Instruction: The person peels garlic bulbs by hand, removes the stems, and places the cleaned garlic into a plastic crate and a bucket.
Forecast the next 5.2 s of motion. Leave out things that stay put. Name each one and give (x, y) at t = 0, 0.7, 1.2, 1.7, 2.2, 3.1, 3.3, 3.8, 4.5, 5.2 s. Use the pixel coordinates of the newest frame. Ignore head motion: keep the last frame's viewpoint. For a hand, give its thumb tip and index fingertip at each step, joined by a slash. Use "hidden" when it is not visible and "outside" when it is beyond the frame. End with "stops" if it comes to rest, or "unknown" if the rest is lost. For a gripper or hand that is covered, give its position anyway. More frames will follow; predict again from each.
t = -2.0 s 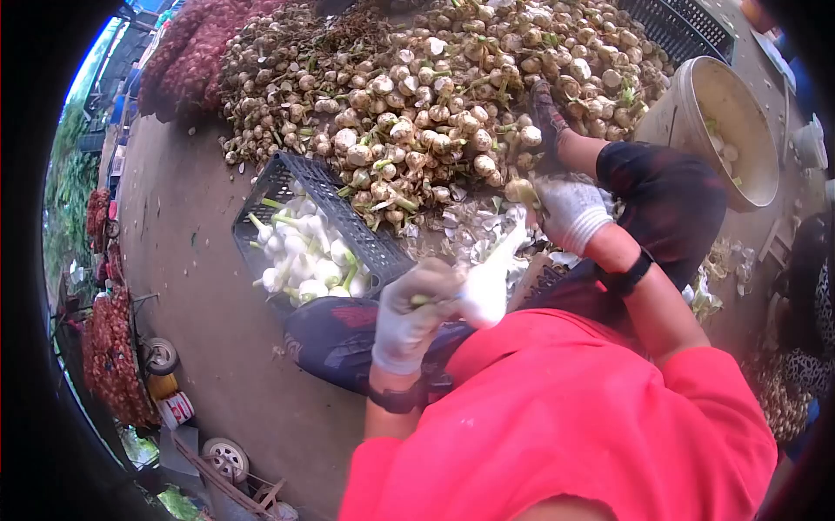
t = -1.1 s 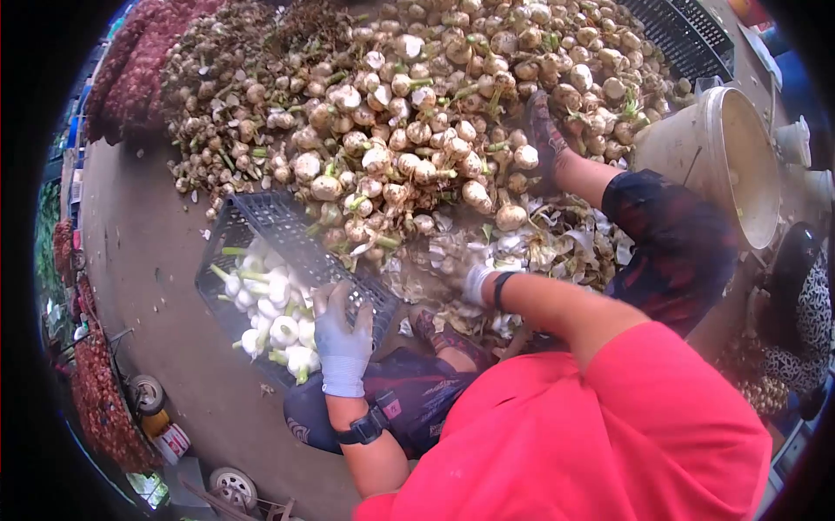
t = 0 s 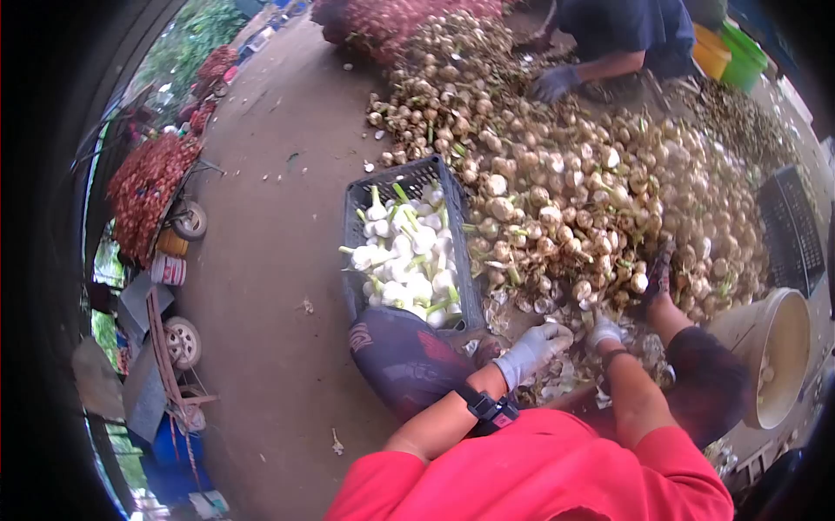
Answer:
garlic bulb with stem: (557, 335) (574, 372) (563, 380) (577, 366) (511, 393) (572, 412) (483, 309) (496, 308) (374, 209) hidden
left hand: (570, 339)/(571, 336) (572, 394)/(585, 351) (560, 395)/(575, 362) (568, 362)/(566, 352) (462, 356)/(497, 359) (559, 426)/(561, 415) (432, 302)/(459, 299) (460, 313)/(474, 315) (362, 234)/(356, 220) (378, 221)/(384, 223)
right hand: (590, 329)/(596, 302) (595, 361)/(594, 370) (585, 372)/(578, 376) (567, 390)/(558, 396) (583, 409)/(588, 402) (568, 358)/(571, 320) (592, 415)/(593, 414) (510, 343)/(515, 311) (485, 301)/(477, 288) (453, 248)/(442, 220)

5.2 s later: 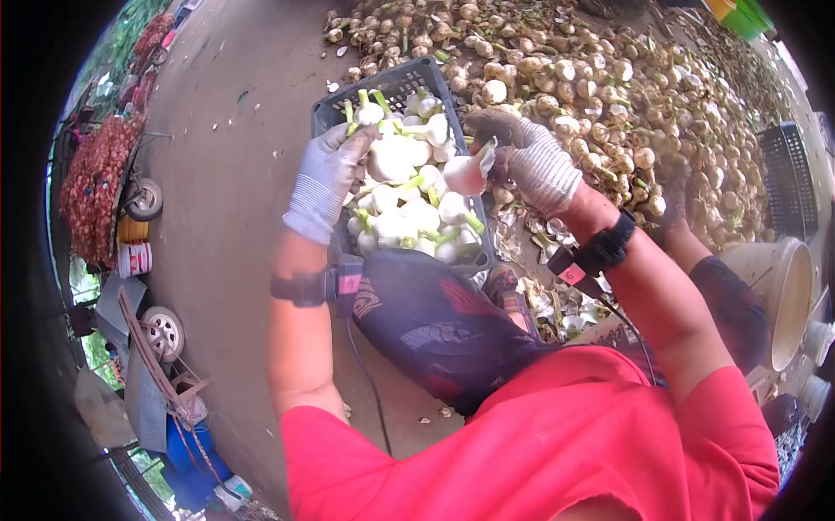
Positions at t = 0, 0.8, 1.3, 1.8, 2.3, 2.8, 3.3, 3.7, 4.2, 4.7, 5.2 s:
peeled white garlic bulb: (466, 173) (808, 301) hidden hidden hidden hidden hidden hidden hidden hidden hidden
garlic bulb with green stem: hidden hidden hidden (671, 262) (660, 323) (665, 327) (583, 236) (603, 240) (615, 281) (625, 325) (632, 368)
round garlic bulb with stem: hidden hidden hidden hidden hidden hidden hidden hidden (639, 245) (670, 319) (662, 318)
left hand: (376, 133)/(382, 137) (701, 330)/(709, 306) (612, 231)/(607, 231) (671, 277)/(664, 238) (660, 330)/(680, 302) (669, 310)/(662, 308) (547, 204)/(577, 210) (573, 200)/(583, 196) (627, 274)/(633, 221) (662, 336)/(683, 291) (665, 304)/(654, 296)
right hand: (493, 162)/(469, 126) (806, 319)/(814, 302) (652, 210)/(652, 201) (694, 264)/(679, 250) (674, 322)/(671, 316) (673, 346)/(661, 352) (686, 373)/(681, 370) (663, 245)/(663, 224) (658, 248)/(651, 240) (696, 308)/(679, 325) (679, 333)/(668, 335)

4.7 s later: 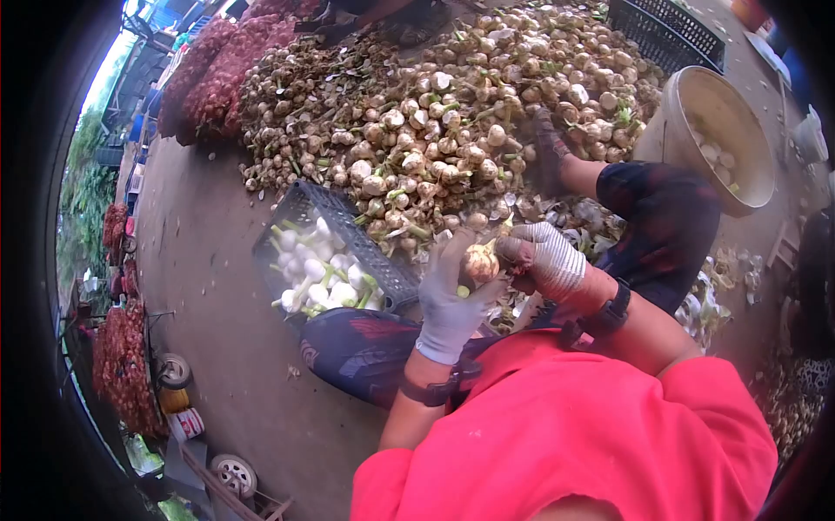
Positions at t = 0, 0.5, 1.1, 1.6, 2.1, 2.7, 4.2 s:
garlic bulb with green stem: (462, 291) (487, 323) (432, 302) (391, 286) (655, 146) hidden hidden
round garlic bulb with stem: (480, 263) (483, 266) (485, 251) (363, 246) (676, 76) hidden hidden
round garlic bulb with stem: (476, 220) (476, 220) (476, 220) (476, 220) (477, 221) (479, 222) (486, 257)
left hand: (501, 280)/(468, 234) (457, 257)/(481, 251) (470, 267)/(475, 260) (343, 264)/(352, 256) (634, 121)/(627, 78) (490, 214)/(469, 212) (493, 255)/(477, 223)
right hand: (499, 237)/(505, 261) (511, 268)/(503, 275) (503, 267)/(510, 254) (582, 317)/(583, 321) (550, 245)/(550, 232) (546, 221)/(535, 211) (503, 232)/(505, 252)

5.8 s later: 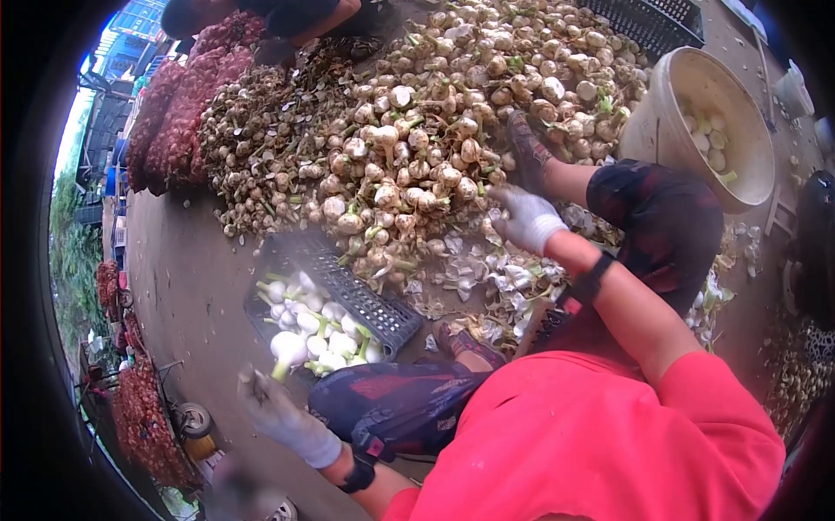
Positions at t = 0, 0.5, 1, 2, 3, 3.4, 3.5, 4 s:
round garlic bulb with stem: (288, 348) (275, 293) stops
large garlic bulb with thick stem: hidden (468, 201) (465, 317) (474, 366) (448, 341) (474, 369) (428, 367) (424, 331)
left hand: (272, 376)/(265, 359) (445, 274)/(450, 269) (494, 322)/(433, 281) (451, 385)/(461, 305) (453, 361)/(441, 354) (439, 386)/(435, 364) (369, 384)/(384, 356) (380, 348)/(392, 330)
right hand: (496, 225)/(492, 197) (465, 214)/(466, 191) (473, 294)/(472, 293) (519, 341)/(496, 338) (477, 347)/(483, 325) (491, 320)/(499, 319) (514, 343)/(520, 343) (462, 344)/(454, 320)

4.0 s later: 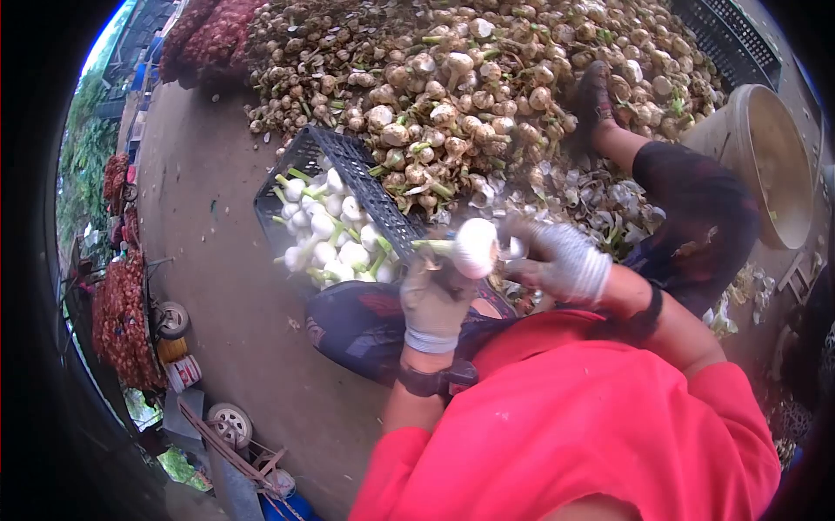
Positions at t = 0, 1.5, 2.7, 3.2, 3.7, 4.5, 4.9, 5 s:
large garlic bulb with thick stem: (475, 247) (801, 140) hidden hidden hidden hidden hidden hidden
garlic bulb with green stem: hidden hidden (532, 262) (546, 242) (503, 241) (325, 287) (429, 224) (405, 227)
left hand: (419, 254)/(438, 238) (699, 143)/(661, 65) (547, 281)/(537, 223) (518, 262)/(509, 238) (497, 250)/(496, 237) (314, 297)/(312, 312) (393, 249)/(395, 248) (366, 240)/(365, 246)
right hand: (516, 271)/(510, 245) (572, 143)/(580, 125) (557, 249)/(551, 261) (566, 269)/(552, 269) (589, 250)/(591, 223) (583, 249)/(581, 243) (451, 219)/(429, 176) (483, 222)/(465, 194)

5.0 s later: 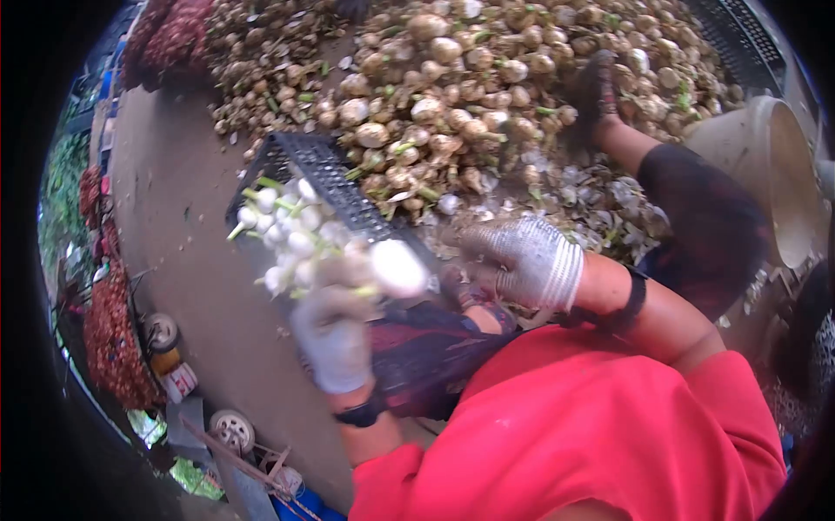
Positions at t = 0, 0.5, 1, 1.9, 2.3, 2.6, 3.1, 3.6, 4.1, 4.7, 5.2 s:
garlic bulb with green stem: (397, 267) (332, 280) hidden hidden hidden hidden hidden hidden hidden hidden hidden
small garlic bulb: hidden hidden hidden (564, 330) (570, 337) (573, 308) (551, 294) (547, 276) (496, 311) hidden hidden
small pale garlic bulb: (447, 203) (447, 203) (447, 203) (447, 203) (447, 203) (447, 203) (447, 203) (447, 203) (449, 204) (452, 205) (512, 238)
left hand: (358, 307)/(359, 316) (476, 255)/(474, 243) (473, 263)/(475, 255) (565, 335)/(582, 313) (565, 350)/(587, 323) (552, 307)/(563, 275) (528, 275)/(560, 259) (582, 283)/(559, 250) (472, 292)/(501, 246) (486, 232)/(487, 215) (543, 259)/(525, 228)
right hand: (489, 269)/(467, 233) (504, 251)/(499, 248) (500, 261)/(486, 254) (596, 301)/(577, 316) (596, 324)/(581, 329) (602, 335)/(590, 339) (640, 292)/(637, 261) (550, 290)/(552, 286) (606, 357)/(604, 354) (582, 269)/(582, 258) (557, 236)/(555, 247)

